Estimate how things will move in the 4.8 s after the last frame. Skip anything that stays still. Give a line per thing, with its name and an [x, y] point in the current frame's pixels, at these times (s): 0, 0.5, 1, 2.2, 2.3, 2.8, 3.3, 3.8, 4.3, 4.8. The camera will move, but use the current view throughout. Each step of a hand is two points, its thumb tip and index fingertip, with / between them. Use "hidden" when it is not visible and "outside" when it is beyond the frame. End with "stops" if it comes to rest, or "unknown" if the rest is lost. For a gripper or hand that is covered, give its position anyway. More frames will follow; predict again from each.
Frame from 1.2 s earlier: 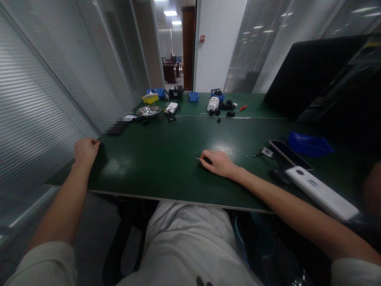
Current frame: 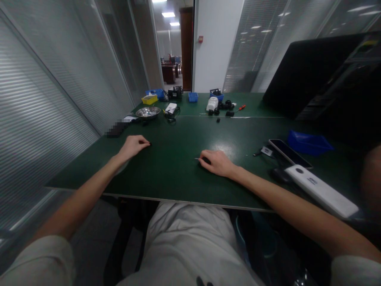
small black plastic part: [150, 145] [196, 160] [196, 160] [196, 157] [197, 157] [198, 160] [198, 161] [194, 156] stops
left hand: [150, 145]/[149, 145] [194, 161]/[195, 160] [194, 161]/[191, 160] [194, 159]/[199, 156] [194, 157]/[198, 155] [195, 161]/[200, 159] [196, 162]/[200, 161] [193, 157]/[195, 155] [190, 159]/[196, 152] [190, 160]/[193, 156]

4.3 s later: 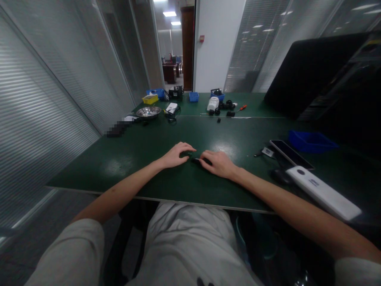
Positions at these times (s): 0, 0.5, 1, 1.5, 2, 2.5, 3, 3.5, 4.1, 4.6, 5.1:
small black plastic part: [194, 157] [193, 156] [189, 155] [112, 144] hidden hidden hidden hidden hidden hidden hidden
left hand: [191, 159]/[197, 153] [191, 160]/[193, 157] [187, 155]/[190, 152] [112, 145]/[112, 142] [106, 142]/[106, 141] stops

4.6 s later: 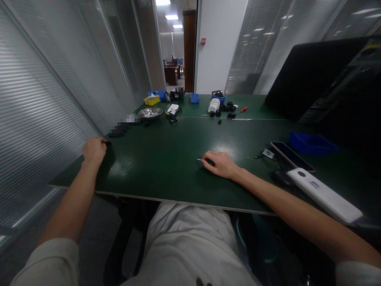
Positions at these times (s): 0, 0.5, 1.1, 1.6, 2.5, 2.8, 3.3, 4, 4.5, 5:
small black plastic part: hidden hidden hidden [108, 144] [155, 146] [197, 161] stops
left hand: [105, 143]/[107, 142] [106, 144]/[107, 140] [109, 143]/[107, 142] [108, 143]/[105, 143] [154, 148]/[154, 148] [194, 162]/[192, 161] [195, 163]/[194, 160] [197, 162]/[198, 161] stops

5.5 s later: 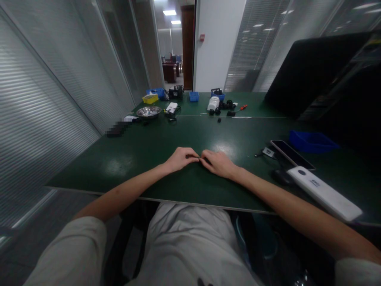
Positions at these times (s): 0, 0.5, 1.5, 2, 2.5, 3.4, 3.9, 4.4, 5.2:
small black plastic part: [199, 160] [194, 153] [196, 156] [173, 147] hidden hidden hidden hidden hidden
left hand: [199, 161]/[199, 160] [193, 153]/[194, 153] [195, 157]/[198, 155] [170, 148]/[173, 145] unknown

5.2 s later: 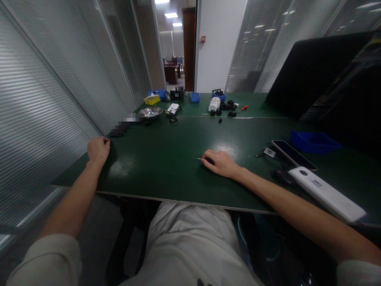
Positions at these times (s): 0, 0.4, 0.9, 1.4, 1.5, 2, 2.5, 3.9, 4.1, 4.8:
thin metal hand tool: [201, 159] [201, 159] [201, 163] [202, 164] [201, 165] [200, 165] [199, 165] [198, 166] [198, 166] [199, 161]
small black plastic part: [110, 141] [189, 159] [197, 167] [197, 167] [197, 167] [197, 167] [197, 166] hidden hidden [194, 163]
left hand: [112, 141]/[111, 142] [184, 161]/[184, 160] [196, 171]/[195, 166] [196, 169]/[195, 167] [196, 169]/[194, 167] [196, 168]/[195, 167] [195, 167]/[197, 166] [191, 162]/[192, 161] [191, 161]/[192, 162] [193, 168]/[192, 162]

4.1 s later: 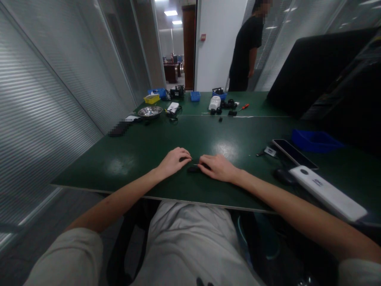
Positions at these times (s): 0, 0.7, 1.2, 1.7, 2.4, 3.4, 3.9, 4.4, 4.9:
small black plastic part: hidden hidden hidden hidden hidden hidden [106, 146] [145, 153] [196, 162]
left hand: [191, 160]/[192, 161] [194, 167]/[192, 161] [189, 162]/[191, 160] [190, 161]/[191, 158] unknown

